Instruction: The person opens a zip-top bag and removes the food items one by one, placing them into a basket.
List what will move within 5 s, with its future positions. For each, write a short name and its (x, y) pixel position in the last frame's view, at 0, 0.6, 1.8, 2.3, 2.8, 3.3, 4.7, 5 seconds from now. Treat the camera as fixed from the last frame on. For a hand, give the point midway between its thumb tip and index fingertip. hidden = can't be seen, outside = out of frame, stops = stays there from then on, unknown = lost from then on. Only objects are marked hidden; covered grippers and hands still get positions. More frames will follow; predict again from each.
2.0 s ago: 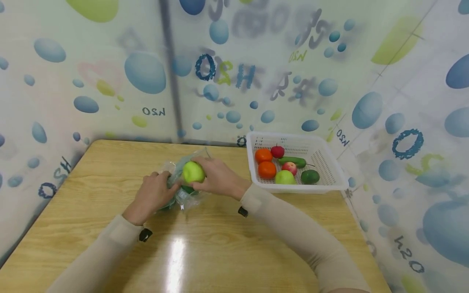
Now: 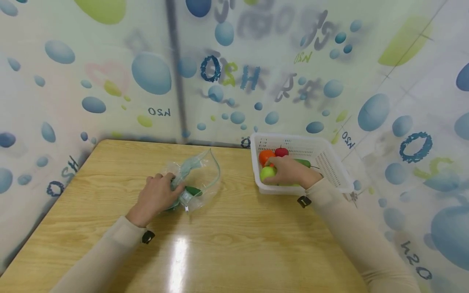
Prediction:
long dark green cucumber: (189, 190) (189, 190) (189, 190) (193, 187) (190, 188) (191, 185) (237, 157) (269, 150)
right hand: (261, 175) (262, 177) (198, 181) (193, 191) (193, 189) (198, 183) (250, 155) (282, 151)

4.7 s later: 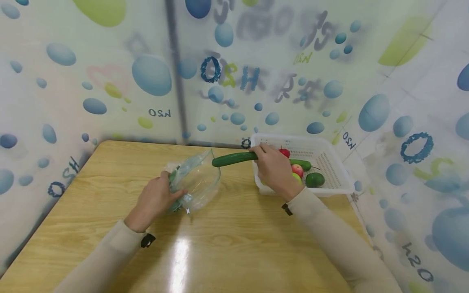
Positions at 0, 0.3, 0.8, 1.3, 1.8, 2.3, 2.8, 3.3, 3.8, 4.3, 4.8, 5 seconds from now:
long dark green cucumber: (235, 159) (268, 151) (304, 150) (302, 154) (300, 159) (306, 160) stops
dark green avocado: hidden hidden hidden hidden hidden hidden (185, 189) (189, 187) (192, 188) (193, 190) (193, 193) (195, 194)
left hand: (173, 186) (170, 184) (169, 190) (169, 191) (171, 195) (173, 193) (175, 192) (177, 191) (180, 191) stops
right hand: (249, 156) (282, 152) (320, 152) (315, 151) (311, 152) (289, 150) (240, 167) (195, 190) (194, 187) (189, 193) (189, 197) (190, 197)

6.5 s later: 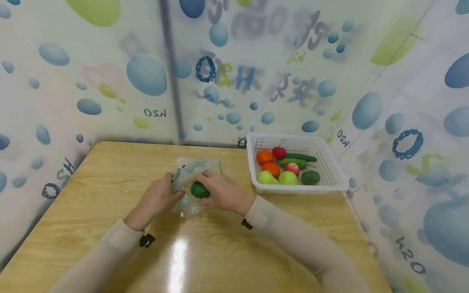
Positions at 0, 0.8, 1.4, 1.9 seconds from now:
dark green avocado: (200, 190) (215, 176) (246, 153) (259, 152)
right hand: (192, 192) (207, 177) (237, 154) (253, 156)

